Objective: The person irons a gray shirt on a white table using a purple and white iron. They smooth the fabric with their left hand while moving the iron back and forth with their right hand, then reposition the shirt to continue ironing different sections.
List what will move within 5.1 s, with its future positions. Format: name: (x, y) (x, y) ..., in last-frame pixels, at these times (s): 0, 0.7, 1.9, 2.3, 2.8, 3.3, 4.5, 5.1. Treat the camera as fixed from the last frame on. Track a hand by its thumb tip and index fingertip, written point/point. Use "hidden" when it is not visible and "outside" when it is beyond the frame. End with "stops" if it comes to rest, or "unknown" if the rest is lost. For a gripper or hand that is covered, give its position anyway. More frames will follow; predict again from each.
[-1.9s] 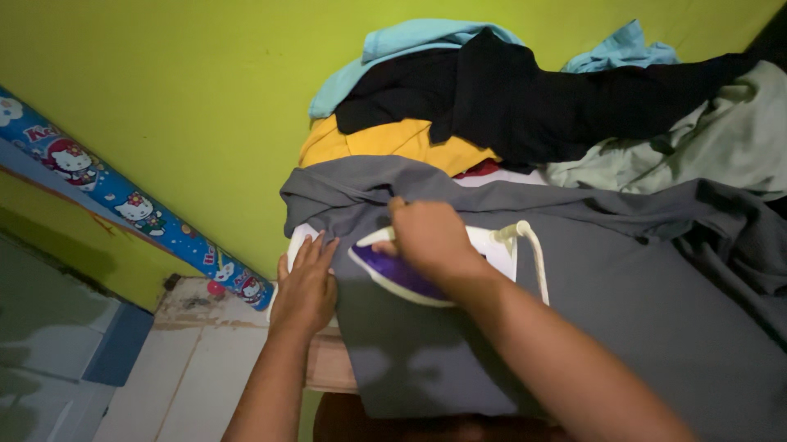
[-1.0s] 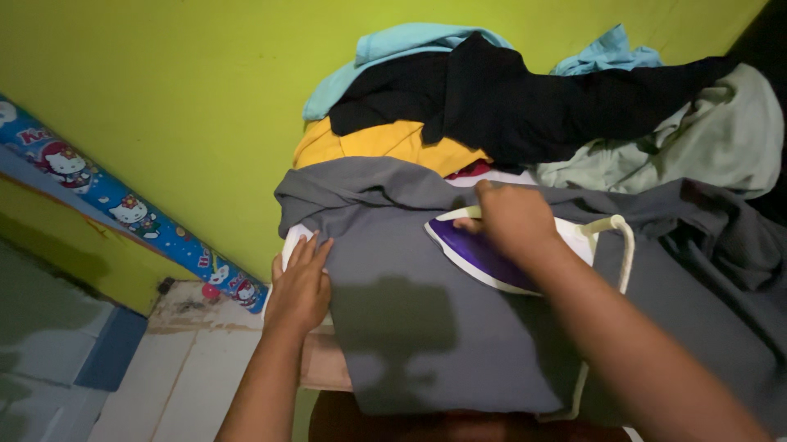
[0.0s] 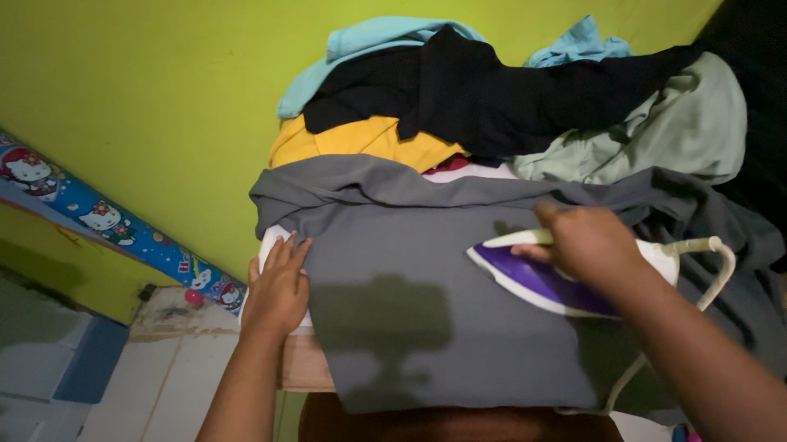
purple and white iron: (573, 275) (619, 300) (697, 307) (670, 321) (514, 284) (398, 248) (419, 243) (433, 274)
left hand: (301, 275)/(305, 241) (300, 276)/(303, 241) (300, 276)/(304, 240) (301, 277)/(305, 240) (303, 275)/(306, 239) (304, 272)/(305, 235) (395, 202)/(410, 198) (456, 240)/(448, 245)
right hand: (514, 255)/(549, 223) (558, 281)/(587, 242) (633, 277)/(673, 250) (616, 307)/(653, 266) (455, 285)/(482, 241) (342, 236)/(357, 187) (638, 261)/(671, 253) (638, 258)/(671, 251)

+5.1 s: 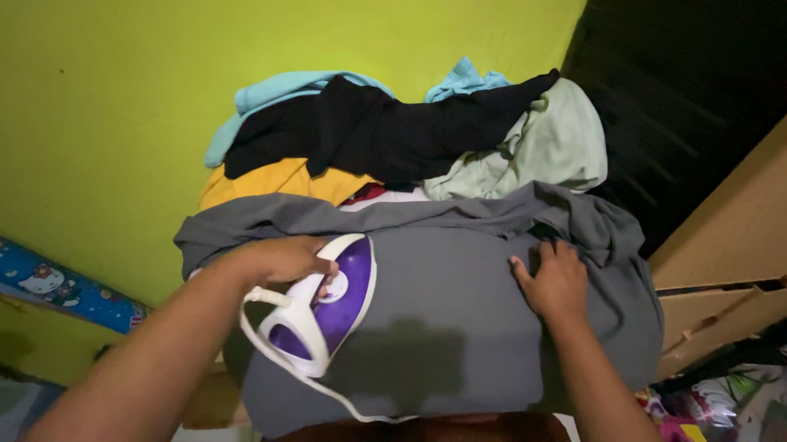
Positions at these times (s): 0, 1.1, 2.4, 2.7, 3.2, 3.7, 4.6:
purple and white iron: (322, 303) (443, 286) (398, 279) (413, 272) (485, 257) (438, 255) (323, 297)
left hand: (338, 269)/(336, 274) (472, 270)/(464, 256) (422, 259)/(414, 244) (442, 252)/(431, 239) (521, 237)/(508, 226) (469, 228)/(457, 215) (343, 273)/(337, 254)
right hand: (514, 262)/(540, 251) (579, 249)/(574, 243) (564, 261)/(571, 245) (564, 260)/(572, 245) (571, 259)/(572, 247) (570, 256)/(572, 244) (565, 256)/(568, 244)

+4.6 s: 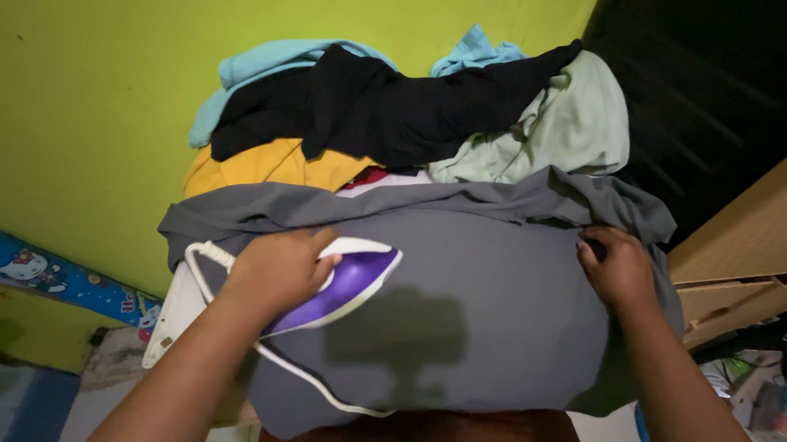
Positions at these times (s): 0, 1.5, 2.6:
purple and white iron: (315, 285) (311, 328) (504, 301)
left hand: (336, 259)/(330, 237) (330, 311)/(334, 283) (548, 287)/(533, 267)

